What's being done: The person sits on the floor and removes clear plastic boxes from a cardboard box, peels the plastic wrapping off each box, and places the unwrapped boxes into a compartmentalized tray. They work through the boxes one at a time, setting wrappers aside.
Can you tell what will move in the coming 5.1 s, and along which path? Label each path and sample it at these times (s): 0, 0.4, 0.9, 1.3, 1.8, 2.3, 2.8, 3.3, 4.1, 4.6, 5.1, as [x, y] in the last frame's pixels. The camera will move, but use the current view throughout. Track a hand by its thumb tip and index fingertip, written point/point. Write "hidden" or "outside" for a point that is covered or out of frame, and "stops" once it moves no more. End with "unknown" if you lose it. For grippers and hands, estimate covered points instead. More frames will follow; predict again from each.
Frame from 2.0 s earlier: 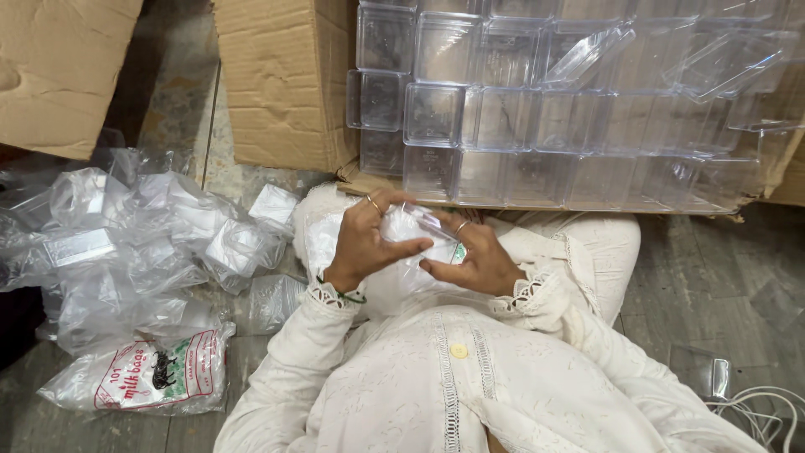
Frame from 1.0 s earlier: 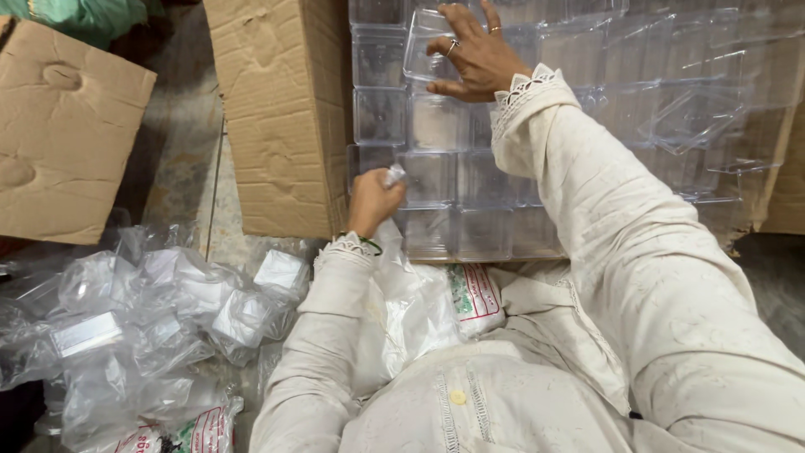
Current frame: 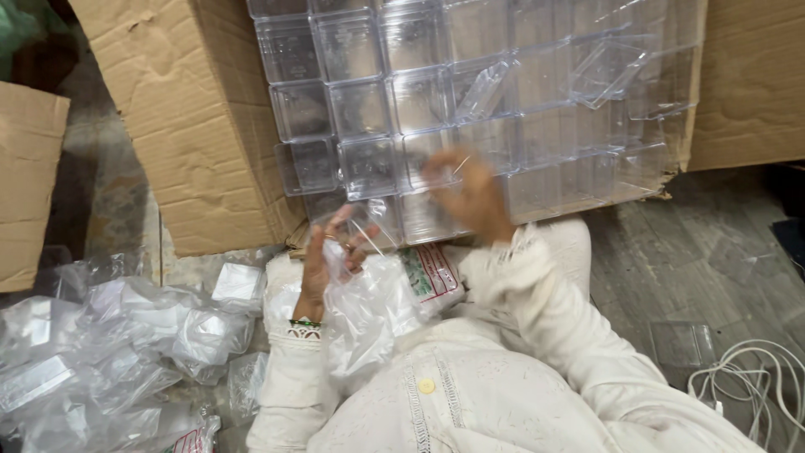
clear plastic box: [362, 229] [359, 235] [406, 239] [407, 241] [388, 246] [384, 288] [367, 251] [376, 274] [362, 102] stops
thin clear plastic bag: [352, 302] [348, 317] [367, 328] [382, 326] [373, 335] [343, 368] [373, 339] [360, 343] [341, 291] [370, 276] [377, 285]
left hand: [316, 229]/[350, 208] [312, 230]/[346, 208] [340, 239]/[387, 211] [390, 271]/[383, 213] [409, 283]/[378, 210] [362, 264]/[392, 257] [395, 258]/[362, 215] [348, 279]/[341, 239] [314, 217]/[336, 210] [312, 195]/[340, 182] [367, 225]/[366, 219]
right hand: [429, 192]/[434, 168] [497, 84]/[502, 95] [452, 240]/[448, 224] [412, 273]/[421, 221] [410, 282]/[414, 220] [413, 325]/[393, 265] [394, 273]/[389, 231] [396, 302]/[395, 249] [368, 143]/[366, 97] [367, 233]/[369, 223] [397, 210]/[389, 212]

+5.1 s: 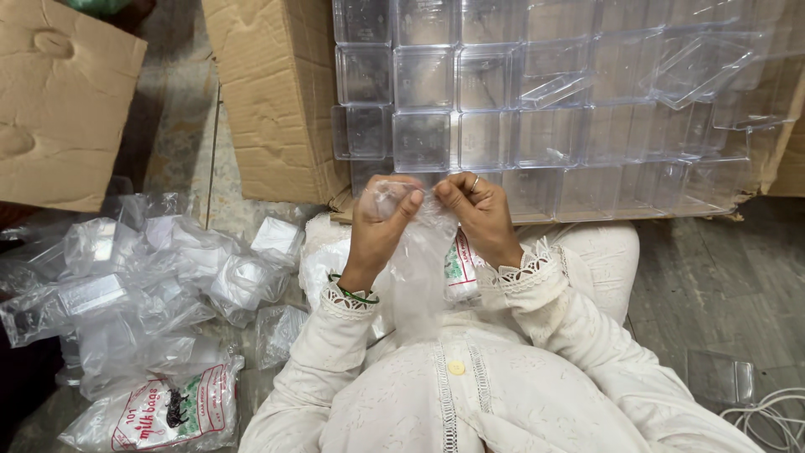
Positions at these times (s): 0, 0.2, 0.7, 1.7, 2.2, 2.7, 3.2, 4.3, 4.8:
clear plastic box: [424, 79] [424, 79] [424, 79] [372, 106] [365, 271] [262, 250] [260, 239] stops
thin clear plastic bag: [415, 258] [414, 264] [410, 279] [368, 154] [368, 283] [267, 257] [259, 243] stops
thin clear plastic bag: hidden hidden hidden hidden hidden [363, 277] [353, 282] [425, 273] [423, 269]
left hand: [413, 198]/[412, 193] [410, 191]/[411, 197] [373, 202]/[390, 217] [348, 117]/[330, 75] [341, 279]/[347, 261] [248, 257]/[271, 273] [279, 213]/[317, 196] [421, 221]/[423, 211] [425, 215]/[413, 212]
right hand: [444, 188]/[436, 190] [435, 210]/[430, 204] [456, 188]/[448, 192] [424, 89]/[424, 97] [397, 244]/[393, 238] [390, 243]/[392, 235] [348, 263]/[339, 223] [450, 212]/[445, 209] [452, 208]/[446, 203]

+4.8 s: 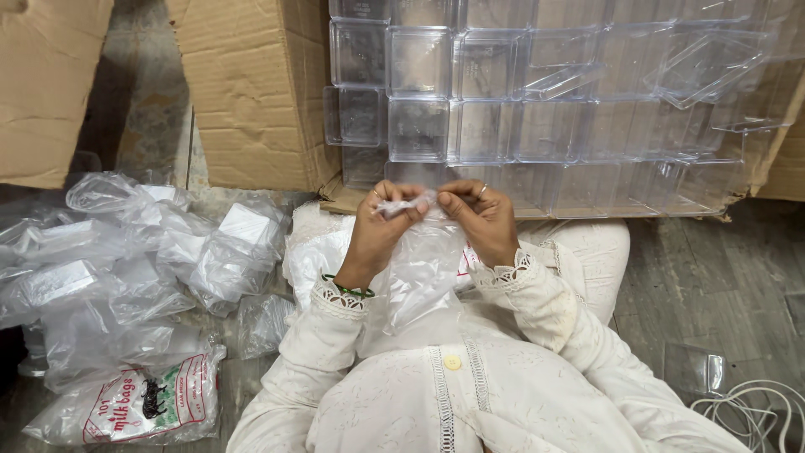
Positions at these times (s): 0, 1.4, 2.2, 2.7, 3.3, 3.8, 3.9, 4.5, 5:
clear plastic box: [420, 63] [420, 63] [420, 63] [413, 56] [414, 51] [415, 53] [387, 118] [339, 291] [179, 265]
thin clear plastic bag: [415, 262] [412, 266] [424, 256] [392, 90] [405, 90] [396, 79] [364, 125] [339, 314] [180, 270]
left hand: [420, 206]/[407, 203] [412, 199]/[396, 198] [392, 230]/[400, 213] [388, 40]/[386, 31] [395, 44]/[403, 22] [369, 48]/[378, 44] [337, 130]/[345, 114] [332, 278]/[338, 283] [202, 258]/[165, 286]
right hand: [447, 199]/[441, 194] [464, 172]/[460, 186] [469, 176]/[465, 186] [451, 28]/[456, 39] [460, 25]/[461, 29] [455, 33]/[453, 41] [436, 105]/[428, 105] [361, 229]/[363, 240] [321, 144]/[334, 149]

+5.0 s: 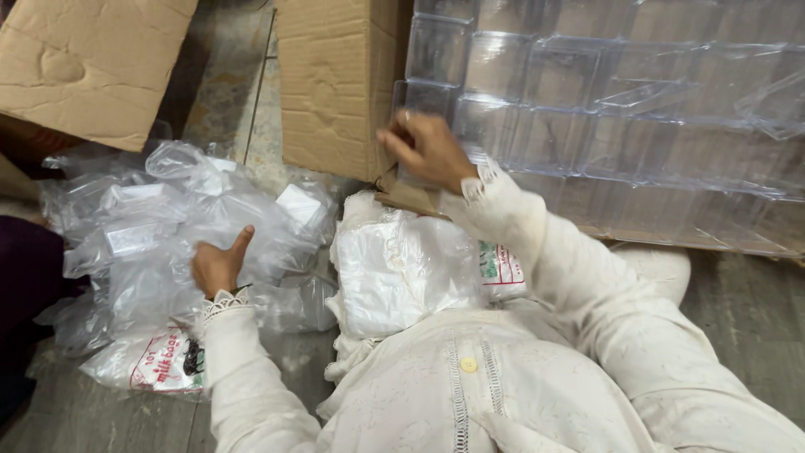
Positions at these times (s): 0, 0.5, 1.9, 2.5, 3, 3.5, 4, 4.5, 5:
thin clear plastic bag: hidden [448, 256] [463, 195] [614, 273] [486, 225] [470, 248] [465, 251] [476, 169] [418, 242]
clear plastic box: hidden hidden hidden [482, 131] [482, 131] [482, 131] [482, 131] [478, 136] [419, 206]
left hand: [252, 233]/[215, 255] [499, 157]/[484, 147] [483, 150]/[472, 141] [677, 343]/[663, 323] [468, 118]/[473, 112] [464, 178]/[463, 171] [457, 178]/[451, 205] [440, 108]/[443, 105] [373, 188]/[377, 192]
right hand: [386, 137]/[396, 144] outside [450, 44]/[463, 44] unknown

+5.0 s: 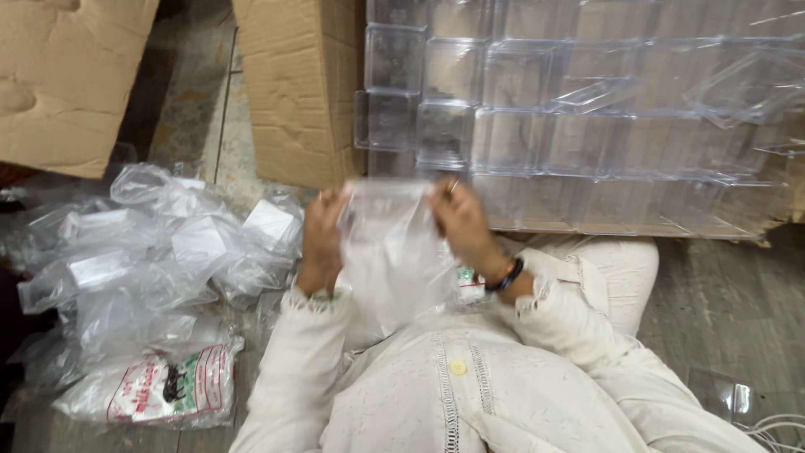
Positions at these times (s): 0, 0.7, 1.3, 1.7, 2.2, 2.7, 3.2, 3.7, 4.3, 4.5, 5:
thin clear plastic bag: [392, 249] [330, 265] [250, 248] stops
clear plastic box: [390, 214] [325, 261] [251, 241] stops
small bunch of flat plastic bags: hidden hidden hidden hidden hidden [426, 271] [436, 272] [452, 275] [578, 227] [656, 216] [546, 244]
stack of white plastic bags: [396, 308] [396, 308] [378, 288] [394, 289] [401, 288] stops
left hand: [345, 198]/[350, 201] [312, 297]/[311, 252] [331, 270]/[316, 277] [379, 284]/[328, 245] [421, 302]/[382, 249] [426, 308]/[384, 249] [434, 310]/[389, 243] [432, 306]/[384, 242] [425, 292]/[384, 232] [426, 291]/[384, 226] [529, 205]/[546, 182]
right hand: [432, 199]/[437, 205] [396, 233]/[396, 230] [446, 278]/[456, 255] [451, 268]/[454, 260] [444, 264]/[445, 261] [432, 268]/[442, 268] [453, 275]/[453, 272] [476, 270]/[470, 267] [655, 210]/[663, 211] [748, 218]/[748, 201] [649, 182]/[599, 155]

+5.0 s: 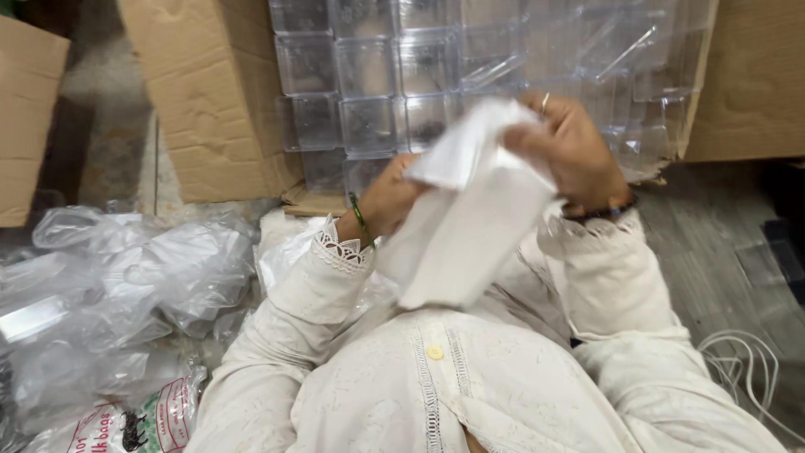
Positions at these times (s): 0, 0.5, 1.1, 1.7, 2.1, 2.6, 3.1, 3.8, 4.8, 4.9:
small bunch of flat plastic bags: [468, 208] [392, 141] [328, 132] [413, 190] [417, 200] [414, 221] [412, 221] [396, 243] [391, 272] [392, 272]
left hand: [449, 176]/[462, 155] [351, 116]/[362, 111] [297, 120]/[319, 109] [387, 190]/[396, 167] [372, 163]/[386, 164] [306, 196]/[397, 179] [400, 189]/[408, 194] [385, 201]/[382, 195] [384, 233]/[385, 244] [383, 236]/[390, 236]
right hand: [533, 132]/[495, 119] [452, 236]/[442, 239] [696, 269]/[691, 275] [437, 161]/[431, 153] [447, 149]/[433, 148] [456, 168]/[449, 166] [433, 187]/[435, 188] [415, 205]/[401, 214] [413, 211]/[410, 218] [414, 210]/[412, 217]

